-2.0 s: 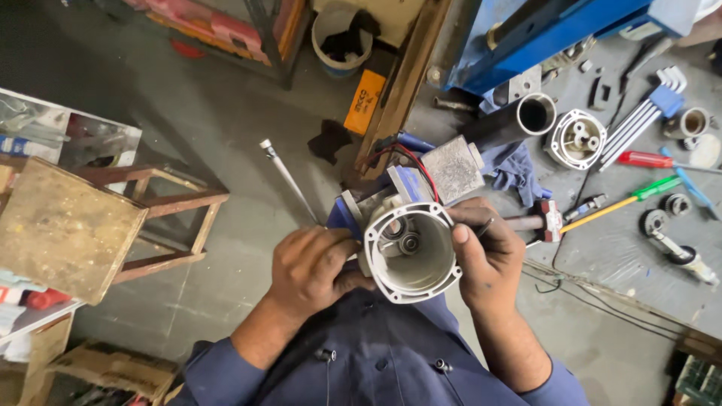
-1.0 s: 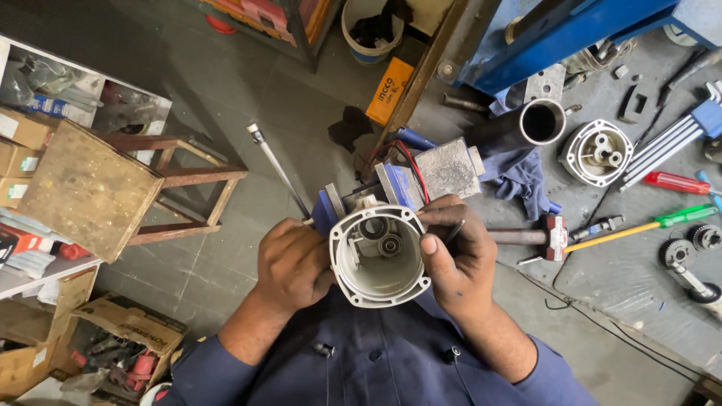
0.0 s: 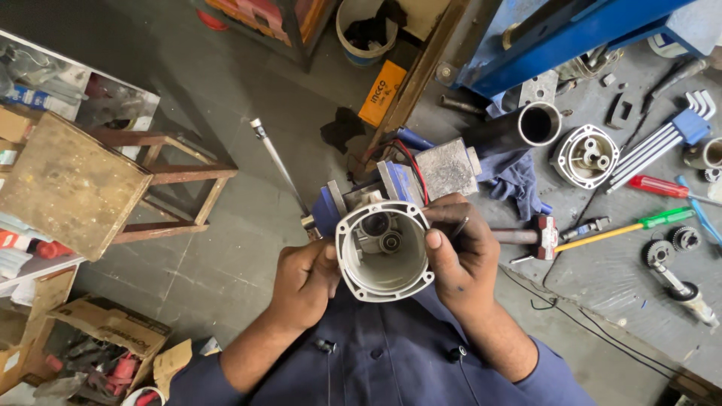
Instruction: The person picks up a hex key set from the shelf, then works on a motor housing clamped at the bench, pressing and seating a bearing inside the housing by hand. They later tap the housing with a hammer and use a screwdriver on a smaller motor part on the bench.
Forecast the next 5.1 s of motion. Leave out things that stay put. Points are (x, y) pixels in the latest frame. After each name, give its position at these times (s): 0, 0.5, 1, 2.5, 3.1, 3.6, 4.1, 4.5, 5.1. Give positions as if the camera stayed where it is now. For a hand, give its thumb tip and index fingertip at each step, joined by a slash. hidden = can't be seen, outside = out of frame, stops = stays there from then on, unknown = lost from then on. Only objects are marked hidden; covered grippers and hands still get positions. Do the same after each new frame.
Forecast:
grey metal gear housing: (384, 250) (410, 238) (467, 225) (405, 250) (377, 246) (382, 247) (388, 239) (393, 237) (417, 226)
single silver hex key: (460, 227) (485, 216) (550, 214) (480, 267) (451, 235) (453, 234) (454, 228) (458, 226) (481, 211)
round grey selector knob: hidden (360, 248) (402, 239) hidden hidden hidden hidden hidden (360, 239)
left hand: (337, 248)/(344, 269) (345, 236)/(360, 268) (336, 226)/(358, 248) (356, 268)/(349, 253) (327, 269)/(320, 250) (333, 266)/(320, 248) (339, 260)/(315, 255) (334, 262)/(321, 265) (354, 260)/(337, 231)
right hand: (428, 233)/(425, 218) (456, 220)/(452, 209) (523, 211)/(513, 201) (443, 281)/(449, 233) (412, 272)/(412, 200) (417, 276)/(413, 205) (422, 268)/(420, 199) (426, 266)/(425, 198) (451, 255)/(452, 185)

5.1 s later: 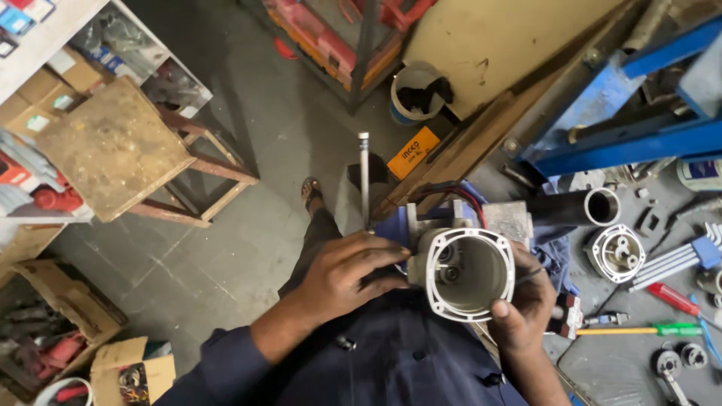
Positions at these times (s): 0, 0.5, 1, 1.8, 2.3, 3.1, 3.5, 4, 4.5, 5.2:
grey metal gear housing: (465, 273) (491, 277) (513, 280) (475, 271) (474, 271) (515, 261) (517, 262) (530, 261) (534, 262) (558, 272)
single silver hex key: (530, 274) hidden hidden hidden (512, 281) (496, 283) (496, 283) (494, 284) hidden hidden
round grey selector knob: (414, 268) (440, 274) (450, 279) (406, 280) (404, 280) hidden hidden hidden hidden hidden
left hand: (404, 286)/(402, 254) (434, 298)/(434, 256) (448, 298)/(440, 283) (399, 276)/(401, 265) (403, 292)/(399, 264) (389, 279)/(379, 279) (386, 283)/(378, 270) (370, 283)/(368, 280) (340, 308)/(353, 271) (383, 286)/(381, 267)
right hand: (498, 306)/(502, 246) (556, 309)/(553, 259) (587, 318)/(579, 267) (490, 315)/(480, 252) (485, 316)/(476, 252) (469, 322)/(460, 247) (468, 322)/(459, 246) (464, 323)/(455, 248) (455, 331)/(447, 250) (479, 313)/(456, 243)

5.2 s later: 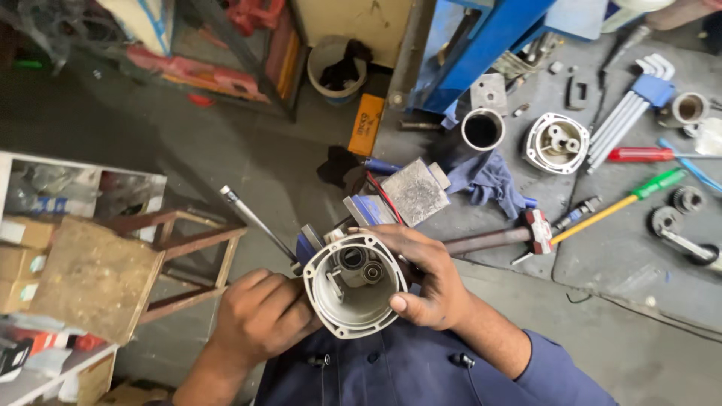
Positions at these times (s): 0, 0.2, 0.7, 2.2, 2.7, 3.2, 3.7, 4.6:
grey metal gear housing: (353, 284) (357, 284) (377, 278) (363, 273) stops
single silver hex key: hidden hidden (461, 282) (643, 252) (632, 253) stops
dark toothed gear: (664, 221) (664, 221) (664, 221) (664, 221) (664, 221) (664, 221) (668, 206) (504, 273)
left hand: (325, 306)/(307, 295) (333, 303)/(323, 289) (358, 296)/(350, 288) (507, 297)/(497, 286) (516, 293)/(508, 281) (524, 291)/(514, 282) (528, 295)/(518, 285) (515, 311)/(503, 276)
right hand: (393, 304)/(363, 236) (405, 297)/(378, 237) (450, 291)/(436, 261) (607, 272)/(596, 246) (577, 276)/(578, 258) (642, 215)/(671, 199) (641, 218)/(704, 201) (511, 275)/(498, 244)

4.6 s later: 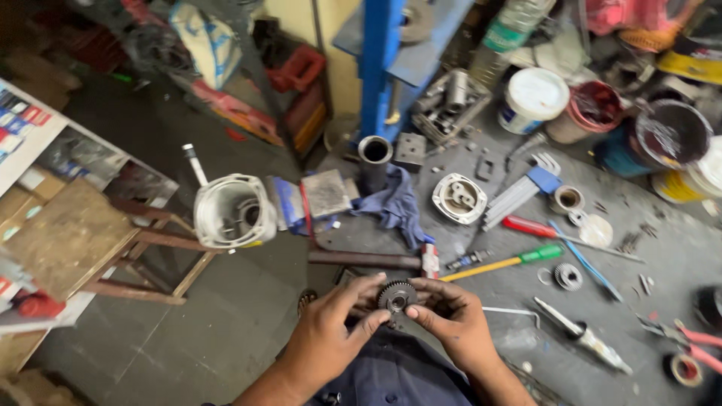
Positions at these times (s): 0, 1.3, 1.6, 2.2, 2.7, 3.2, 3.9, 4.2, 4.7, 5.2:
grey metal gear housing: (235, 212) (235, 212) (235, 212) (235, 212) (235, 212) (235, 212) (235, 212) (250, 220) (260, 232) (297, 291)
dark toothed gear: (397, 298) hidden (266, 232) hidden hidden hidden hidden (270, 226) hidden hidden
steel vise handle: (195, 165) (195, 165) (195, 165) (195, 165) (195, 165) (195, 165) (195, 165) (225, 202) (228, 202) (260, 287)
left hand: (385, 318)/(384, 285) (264, 259)/(265, 253) (259, 234)/(295, 184) (227, 195)/(248, 167) (182, 232)/(192, 217) (207, 240)/(217, 229) (222, 230)/(232, 212) (256, 217)/(256, 213) (269, 207)/(253, 216) (267, 350)/(283, 329)
right hand: (411, 311)/(410, 283) (325, 325)/(329, 311) (340, 311)/(346, 294) (221, 289)/(282, 240) (232, 298)/(290, 253) (237, 300)/(297, 254) (257, 289)/(294, 253) (241, 287)/(296, 205) (253, 285)/(304, 205) (269, 347)/(326, 284)

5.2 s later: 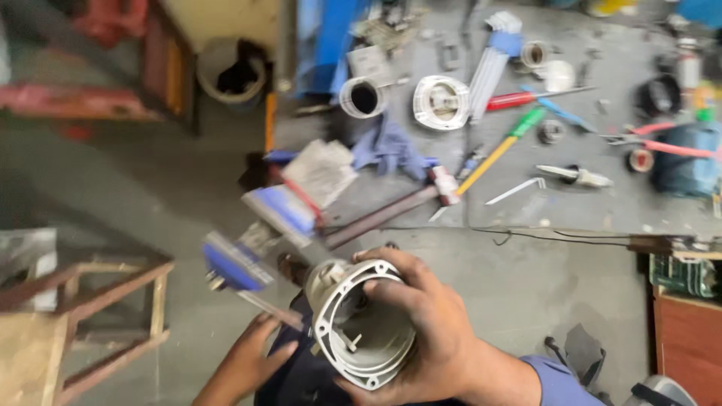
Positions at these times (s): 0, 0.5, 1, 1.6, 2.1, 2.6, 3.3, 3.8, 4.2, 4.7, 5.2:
grey metal gear housing: (363, 321) (602, 301) outside (654, 242) (634, 205) (666, 192) outside (721, 253) (703, 267) (720, 271) (608, 248)
steel spindle shaft: (575, 176) (575, 176) (559, 173) (542, 166) (597, 179) (558, 195) hidden hidden hidden hidden (642, 252)
round grey selector knob: hidden hidden hidden (643, 243) (641, 212) (657, 215) hidden hidden hidden hidden (608, 260)
left hand: (298, 343)/(300, 315) (307, 320)/(295, 294) (546, 166)/(553, 161) (540, 173)/(514, 146) (596, 196)/(566, 168) (552, 218)/(549, 195) (531, 238)/(526, 228) (535, 268)/(523, 253) (541, 260)/(542, 246) (549, 259)/(558, 241) (609, 274)/(623, 237)
right hand: (347, 376)/(376, 287) (532, 321)/(585, 277) (649, 344)/(674, 315) (686, 257)/(644, 232) (666, 217)/(622, 192) outside/(655, 181) (661, 267)/(661, 230) (664, 288)/(675, 256) (646, 303)/(676, 273) (678, 288)/(644, 226) (574, 233)/(551, 230)

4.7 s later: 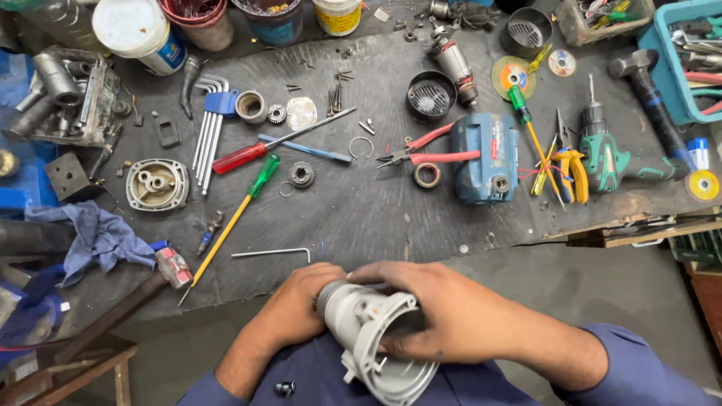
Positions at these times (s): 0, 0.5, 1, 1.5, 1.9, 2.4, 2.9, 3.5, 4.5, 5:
grey metal gear housing: (376, 338) (433, 280) (412, 278) (398, 294) (360, 261) (351, 240) (374, 226) (349, 228) (351, 230) (357, 227)
steel spindle shaft: hidden (345, 313) (317, 326) (323, 329) (274, 243) (276, 211) (393, 223) (377, 210) (366, 216) (369, 217)
red-headed hammer: (118, 310) (118, 310) (118, 310) (118, 310) (118, 310) (118, 310) (118, 310) (75, 335) (279, 205) (300, 222)
round grey selector knob: hidden (455, 288) (433, 287) (421, 316) hidden hidden hidden hidden hidden hidden
left hand: (342, 314)/(348, 291) (337, 340)/(343, 293) (340, 336)/(319, 307) (321, 329)/(321, 305) (288, 265)/(308, 236) (294, 231)/(307, 214) (375, 246)/(371, 208) (156, 300)/(145, 279) (269, 243)/(275, 188) (279, 265)/(305, 221)
right hand: (389, 352)/(355, 278) (407, 266)/(394, 264) (391, 256)/(389, 258) (385, 272)/(389, 264) (372, 263)/(374, 241) (425, 225)/(392, 212) (375, 266)/(374, 193) (372, 244)/(368, 182) (341, 223)/(342, 205) (342, 238)/(360, 177)

